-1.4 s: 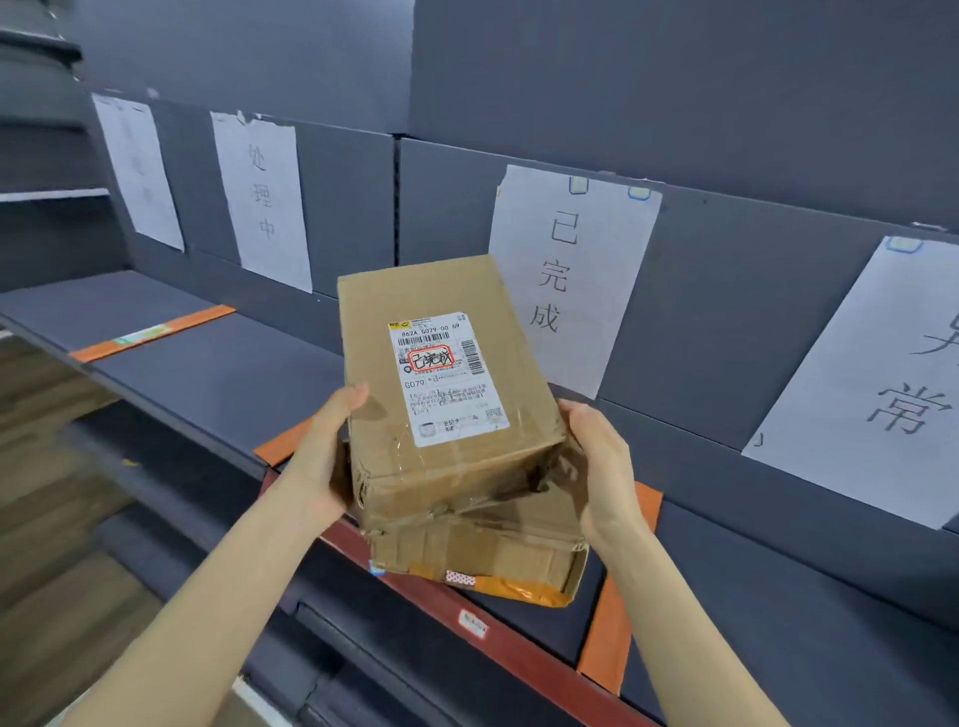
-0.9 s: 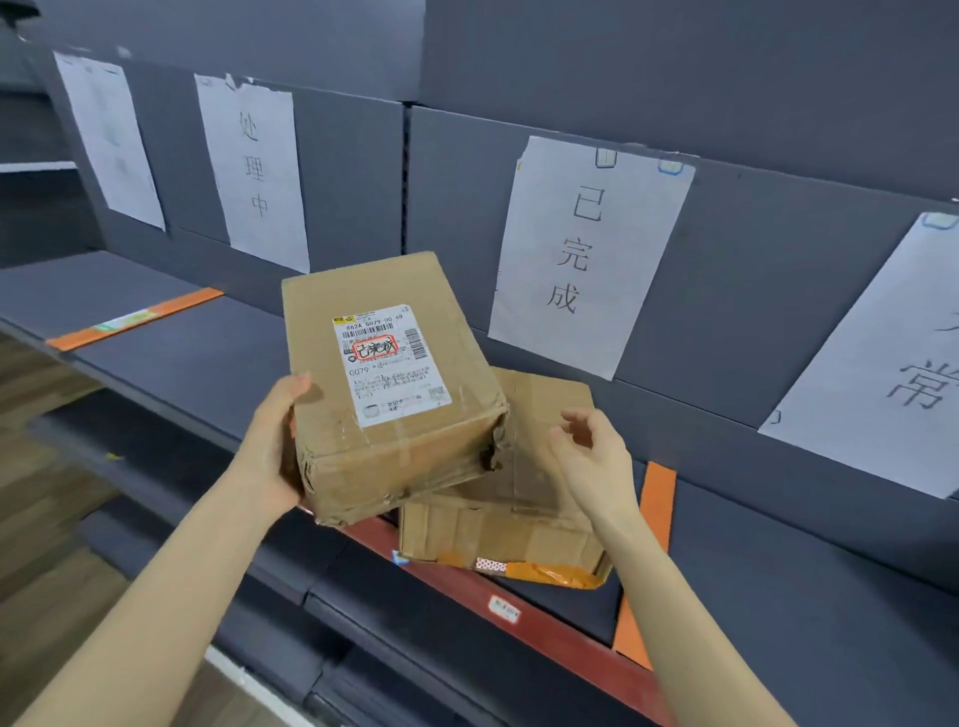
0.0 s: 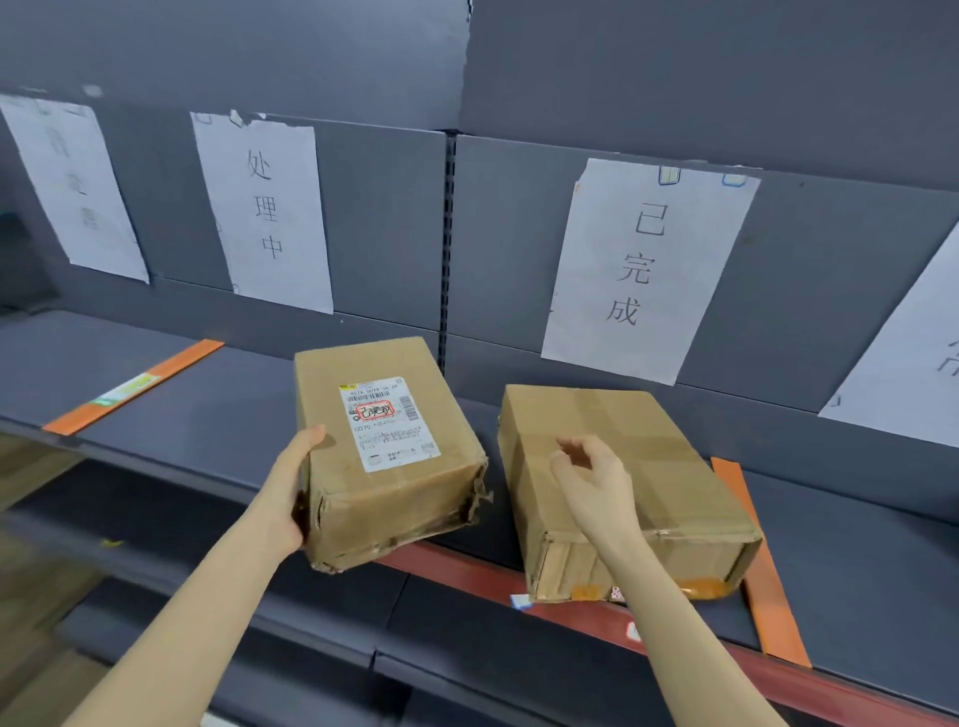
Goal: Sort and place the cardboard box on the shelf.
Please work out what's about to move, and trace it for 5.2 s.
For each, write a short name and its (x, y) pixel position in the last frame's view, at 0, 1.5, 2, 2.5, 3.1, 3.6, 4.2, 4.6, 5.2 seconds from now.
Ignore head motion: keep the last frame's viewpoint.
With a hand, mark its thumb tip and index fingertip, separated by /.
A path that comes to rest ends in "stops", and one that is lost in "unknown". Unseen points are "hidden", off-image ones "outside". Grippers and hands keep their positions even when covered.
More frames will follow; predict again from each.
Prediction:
small cardboard box with red-marked label: (390, 447) (413, 470) stops
large cardboard box with orange tape: (626, 487) (633, 489) (732, 445) (663, 348) (599, 361) (606, 397) (630, 395) (792, 441) outside
left hand: (334, 423)/(351, 440) (587, 505)/(566, 467) (607, 421)/(590, 402) (672, 308)/(626, 315) (514, 383)/(544, 375) (611, 402)/(553, 410) (658, 444)/(548, 395) (790, 482)/(707, 395) outside
right hand: (557, 449)/(553, 434) (728, 500)/(719, 514) (863, 419)/(837, 431) (754, 502)/(747, 416) (740, 427)/(753, 393) (687, 474)/(673, 460) (759, 438)/(752, 423) (940, 517)/(922, 510) outside

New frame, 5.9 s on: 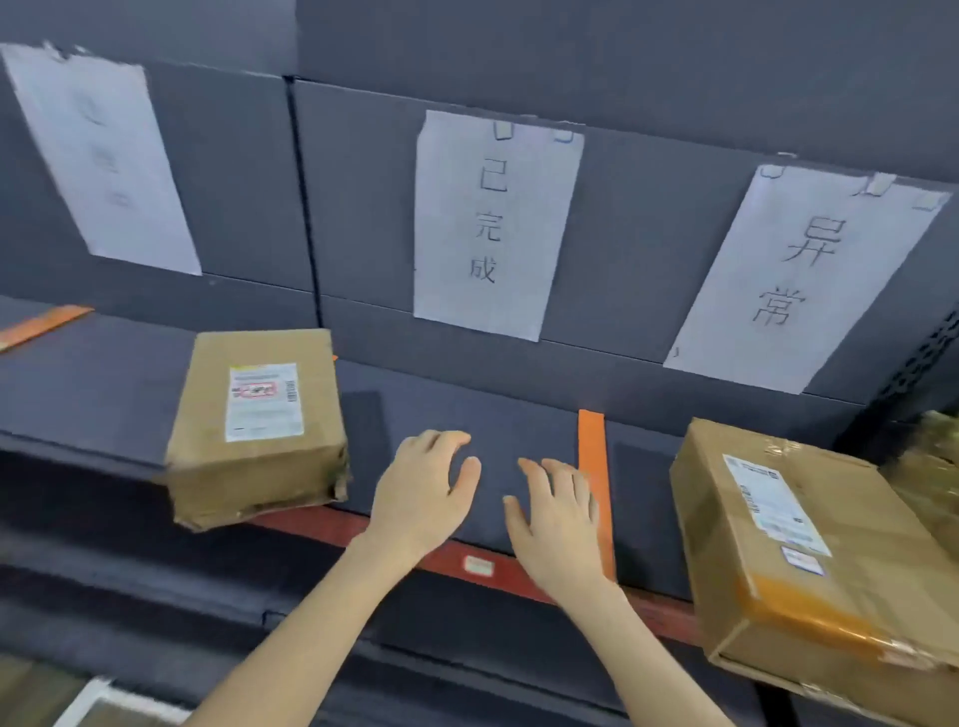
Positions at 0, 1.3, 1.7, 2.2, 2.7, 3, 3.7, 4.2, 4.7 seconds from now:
small cardboard box with red-marked label: (259, 424) (363, 389) (375, 382) (368, 388) (370, 389) (371, 388) (368, 386) (364, 384) (376, 382)
orange divider strip: hidden (238, 401) (238, 401) (238, 401) (265, 396) (269, 395) (248, 422) stops
left hand: (470, 445)/(465, 423) (325, 408)/(316, 356) (330, 394)/(326, 345) (273, 368)/(286, 358) (247, 438)/(259, 420) (248, 437)/(260, 420) (314, 369)/(315, 347) (312, 369)/(315, 355) (413, 428)/(408, 414)
right hand: (505, 501)/(513, 493) (384, 414)/(415, 388) (371, 430)/(391, 379) (367, 422)/(387, 386) (367, 425)/(387, 386) (367, 423)/(387, 387) (360, 423)/(371, 385) (360, 414)/(371, 378) (464, 465)/(494, 439)

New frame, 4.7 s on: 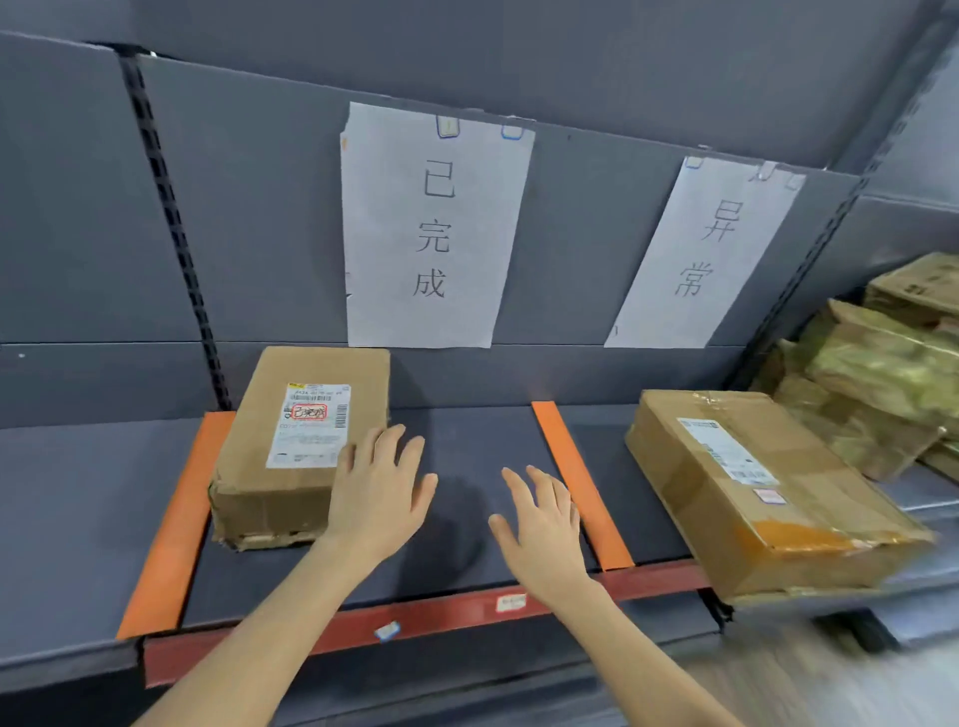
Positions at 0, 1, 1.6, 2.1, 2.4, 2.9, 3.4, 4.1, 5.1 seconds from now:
large cardboard box with orange tape: (764, 492) (841, 513) (833, 510) (855, 509) (836, 493) (864, 586) (777, 539) (518, 483) outside
left hand: (421, 487)/(403, 470) (763, 516)/(722, 478) (761, 530)/(722, 542) (751, 501)/(708, 457) (726, 494)/(691, 429) (713, 566)/(649, 468) (546, 430)/(497, 384) (478, 629)/(332, 540) unknown
right hand: (491, 511)/(503, 470) (902, 532)/(889, 514) (879, 531)/(877, 524) (908, 471)/(881, 464) (872, 432)/(871, 390) (905, 508)/(783, 465) (861, 470)/(760, 458) (600, 464)/(558, 461) outside

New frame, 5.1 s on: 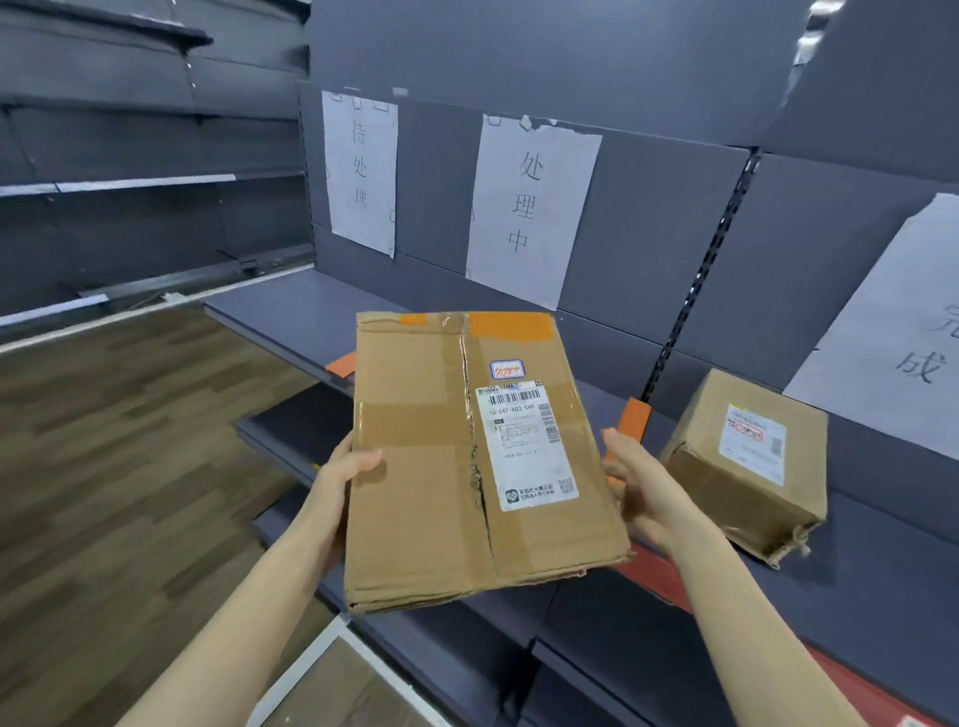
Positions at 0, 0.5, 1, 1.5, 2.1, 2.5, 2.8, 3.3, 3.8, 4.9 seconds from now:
large cardboard box with orange tape: (477, 457) (446, 362) (459, 352) (433, 335) (430, 331) (436, 326) stops
left hand: (386, 455)/(401, 432) (370, 364)/(385, 355) (410, 320)/(413, 329) (403, 322)/(411, 305) (405, 319)/(417, 301) (473, 287)/(481, 270) (588, 318)/(598, 294) (809, 381)/(826, 340) (908, 318)/outside (912, 302)/(942, 233)
right hand: (588, 431)/(584, 444) (505, 348)/(506, 359) (522, 349)/(516, 361) (504, 345)/(495, 352) (499, 346)/(491, 349) (554, 337)/(576, 336) (673, 372)/(694, 368) (909, 385)/(946, 368) outside outside

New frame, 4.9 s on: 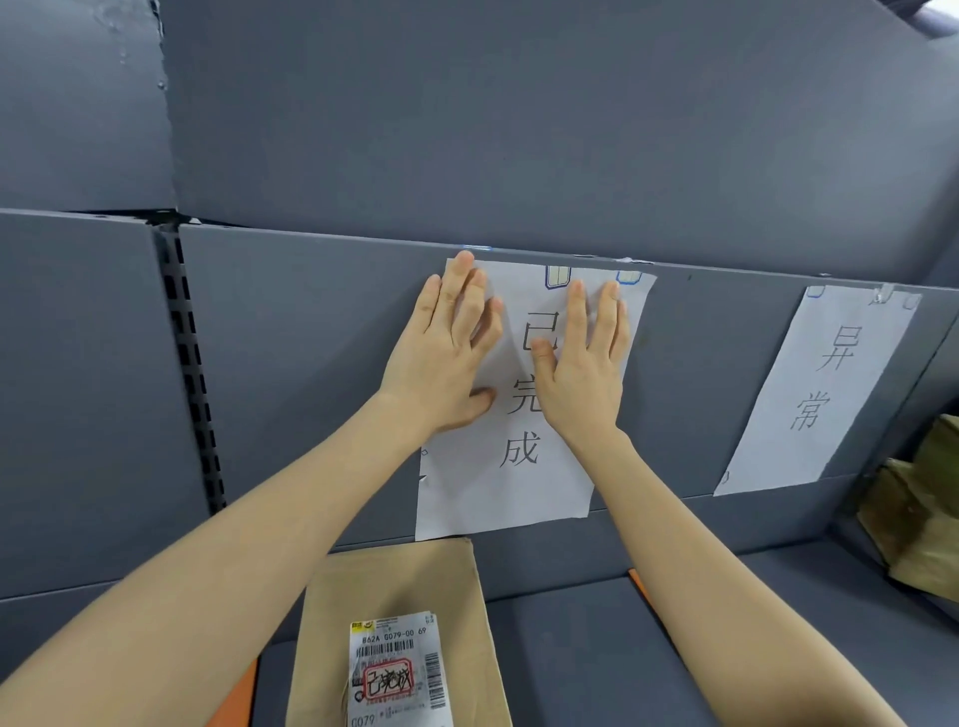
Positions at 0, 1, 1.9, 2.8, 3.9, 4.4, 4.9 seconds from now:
small cardboard box with yellow-green tape: (941, 457) (941, 457) (941, 457) (941, 457) (941, 457) outside (957, 490)
left hand: (487, 384)/(477, 295) (411, 653)/(405, 564) outside outside outside outside outside
right hand: (541, 335)/(571, 291) (509, 589)/(523, 521) outside outside outside outside outside

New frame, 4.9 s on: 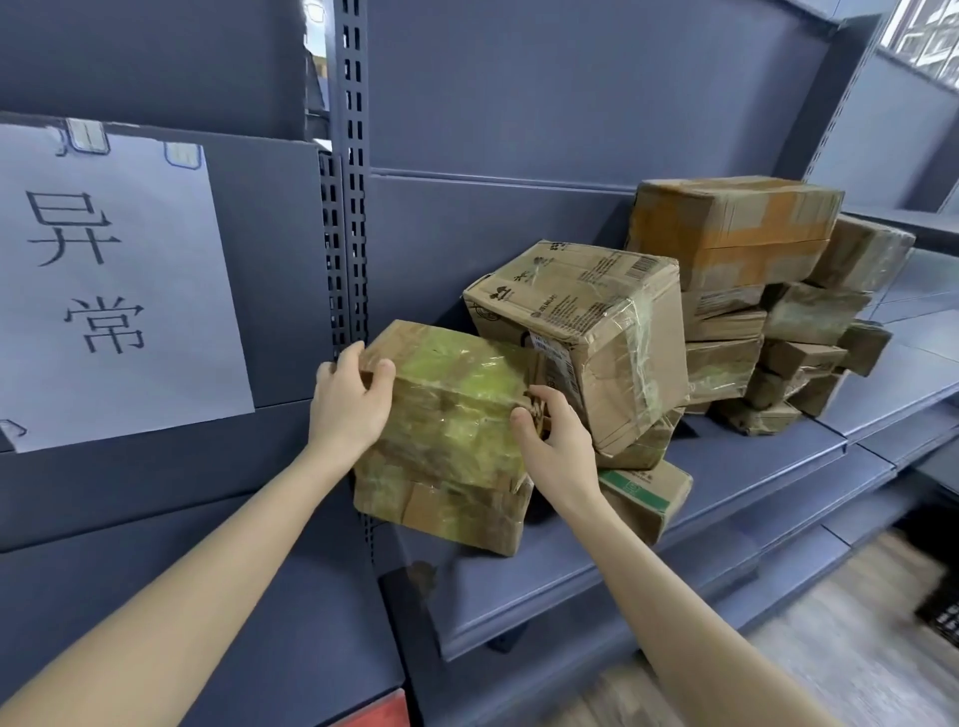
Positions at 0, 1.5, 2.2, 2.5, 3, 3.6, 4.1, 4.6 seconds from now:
small cardboard box with yellow-green tape: (447, 402) (368, 377) (364, 398) (342, 431) (168, 544) outside hidden hidden
left hand: (385, 355)/(361, 335) (333, 378)/(337, 360) (307, 388)/(325, 386) (373, 521)/(273, 422) (149, 658)/outside unknown
right hand: (517, 404)/(526, 380) (455, 365)/(429, 385) (415, 477)/(427, 388) (385, 489)/(390, 440) (217, 622)/(232, 545) unknown

